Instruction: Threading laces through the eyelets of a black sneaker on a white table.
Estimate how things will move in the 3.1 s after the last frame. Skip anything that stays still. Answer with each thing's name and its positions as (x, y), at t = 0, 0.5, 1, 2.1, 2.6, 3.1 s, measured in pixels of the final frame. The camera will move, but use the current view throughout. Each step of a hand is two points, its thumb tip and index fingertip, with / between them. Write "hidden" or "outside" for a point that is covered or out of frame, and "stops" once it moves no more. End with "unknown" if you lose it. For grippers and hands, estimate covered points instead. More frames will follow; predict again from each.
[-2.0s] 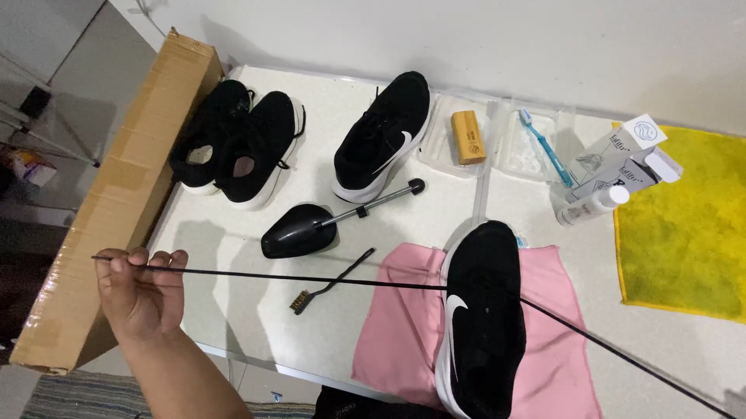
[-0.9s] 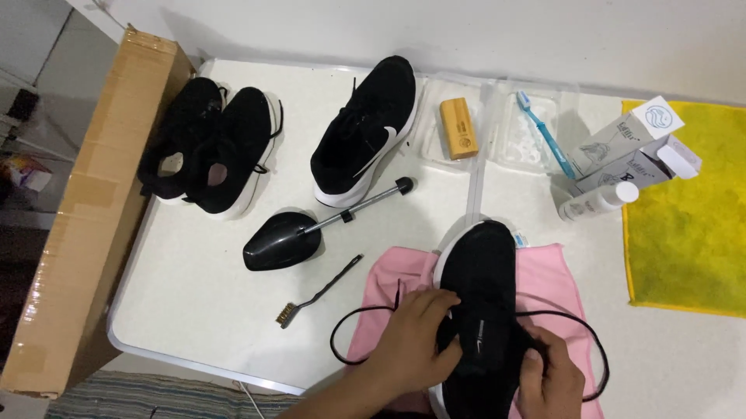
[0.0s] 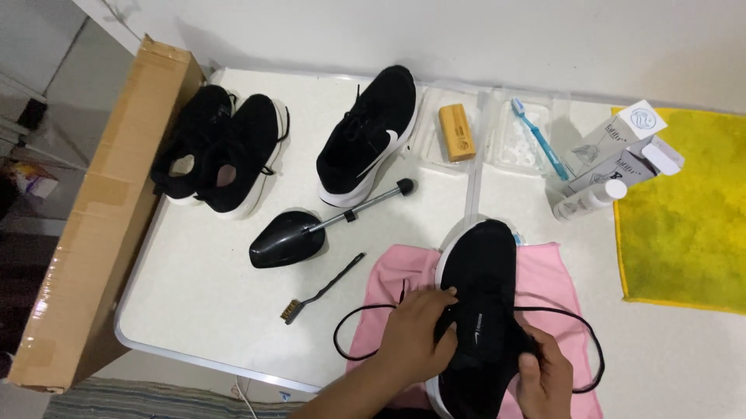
black sneaker with white swoosh: (478, 317) (471, 323) (472, 327) (474, 315) (474, 315) (478, 300)
black shoelace: (474, 306) (476, 300) (475, 295) (473, 295) (476, 295) (477, 290)
left hand: (450, 326)/(456, 302) (451, 324)/(449, 298) (467, 335)/(449, 306) (355, 298)/(352, 303) (315, 264)/(316, 263) (475, 330)/(456, 294)
right hand: (529, 355)/(521, 324) (534, 335)/(521, 328) (538, 333)/(528, 323) (686, 352)/(672, 358) unknown

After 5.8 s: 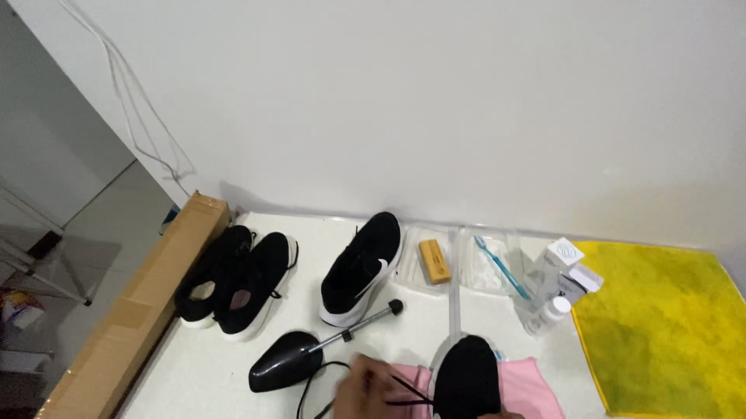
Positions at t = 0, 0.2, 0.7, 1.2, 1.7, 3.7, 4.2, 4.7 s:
black sneaker with white swoosh: hidden (470, 399) outside outside outside outside outside outside
black shoelace: (420, 400) (410, 403) outside outside outside outside outside outside
left hand: (379, 376)/(384, 377) (299, 351)/(298, 353) (170, 375)/(160, 373) outside outside (416, 395)/(428, 391) outside outside

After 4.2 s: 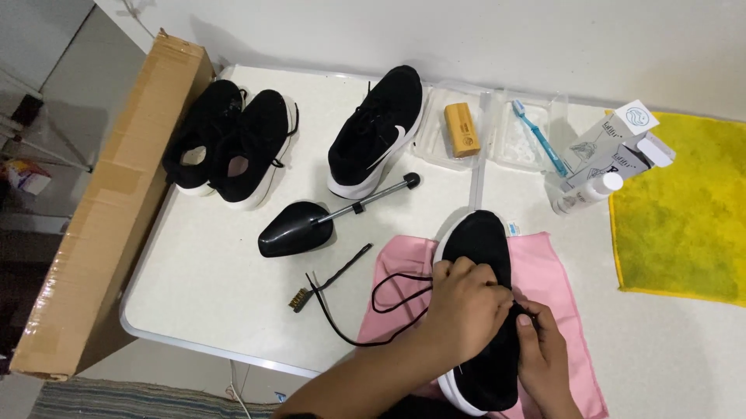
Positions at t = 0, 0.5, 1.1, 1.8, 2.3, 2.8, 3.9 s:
black shoelace: (422, 291) (422, 295) (423, 300) (494, 297) hidden hidden (507, 298)
left hand: (507, 298)/(501, 309) (506, 298)/(503, 308) (508, 304)/(509, 305) (483, 318)/(487, 272) (478, 319)/(483, 274) (469, 319)/(459, 289) (491, 321)/(477, 306)
right hand: (523, 317)/(514, 303) (520, 317)/(513, 302) (522, 307)/(513, 293) (631, 303)/(633, 297) unknown

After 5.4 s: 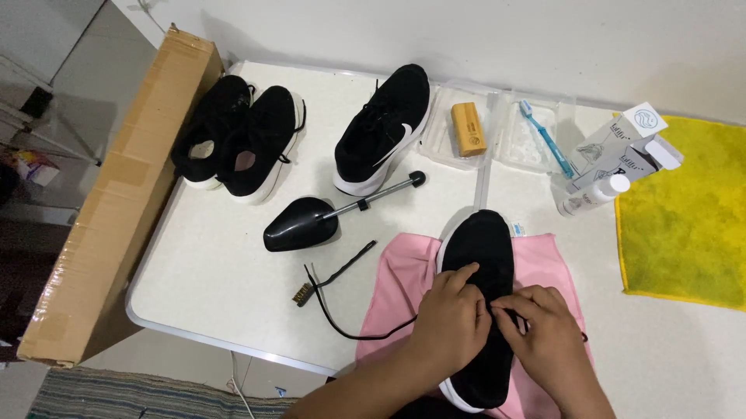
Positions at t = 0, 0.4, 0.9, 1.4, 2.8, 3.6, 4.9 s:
black shoelace: (490, 303) (484, 303) (484, 305) (485, 304) (483, 294) (480, 302) (468, 300)
left hand: (482, 305)/(477, 307) (474, 307)/(471, 303) (476, 307)/(468, 306) (475, 303)/(471, 306) (466, 285)/(465, 284) (453, 306)/(465, 294) (444, 306)/(461, 296)
right hand: (497, 315)/(494, 303) (486, 319)/(483, 304) (488, 313)/(481, 305) (490, 313)/(487, 301) (518, 312)/(516, 292) (496, 322)/(496, 323) (473, 307)/(473, 300)

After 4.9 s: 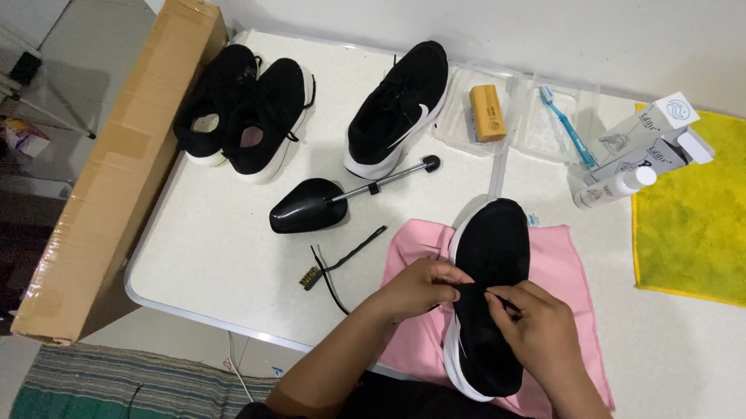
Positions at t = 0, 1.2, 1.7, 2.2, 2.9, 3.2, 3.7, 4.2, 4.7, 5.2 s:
black sneaker with white swoosh: (490, 298) (491, 299) (492, 300) (491, 300) (489, 301) (491, 300) (491, 299) (511, 303) (517, 301) (524, 298)
black shoelace: (484, 291) (480, 292) (479, 294) (465, 281) (446, 281) (451, 278) (451, 298) stops
left hand: (457, 296)/(475, 286) (466, 297)/(477, 288) (472, 287)/(477, 290) (406, 244)/(408, 243) (266, 226)/(268, 216) (309, 231)/(324, 232) (455, 308)/(463, 268) (514, 335)/(506, 287) (521, 340)/(509, 301) (534, 353)/(526, 321)
right hand: (489, 298)/(488, 291) (482, 300)/(485, 295) (484, 303)/(488, 278) (476, 311)/(488, 283) (525, 315)/(535, 301) (544, 322)/(550, 308) (527, 326)/(534, 307) (556, 328)/(560, 310) (552, 327)/(550, 307) (554, 338)/(560, 318)

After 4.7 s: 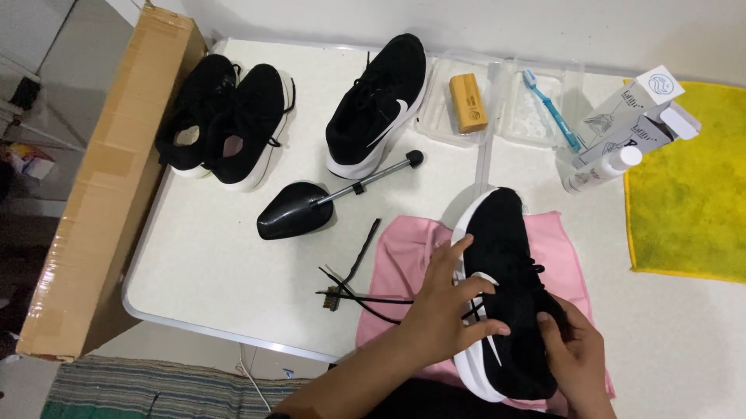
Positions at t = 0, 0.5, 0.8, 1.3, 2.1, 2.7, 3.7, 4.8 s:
black sneaker with white swoosh: (504, 293) (510, 290) (509, 291) (505, 300) (498, 303) (498, 303) (491, 296) (479, 283)
black shoelace: (402, 303) (402, 303) (402, 303) (402, 303) (402, 303) (402, 303) (402, 303) (429, 275)
left hand: (505, 333)/(491, 294) (515, 346)/(504, 315) (514, 344)/(508, 324) (492, 332)/(497, 316) (456, 306)/(493, 286) (454, 301)/(491, 289) (455, 296)/(473, 260) (409, 273)/(412, 285)
right hand: (543, 317)/(541, 297) (547, 328)/(553, 307) (546, 330)/(554, 309) (539, 345)/(546, 326) (518, 362)/(527, 344) (515, 363)/(525, 344) (514, 352)/(524, 328) (515, 318)/(521, 292)

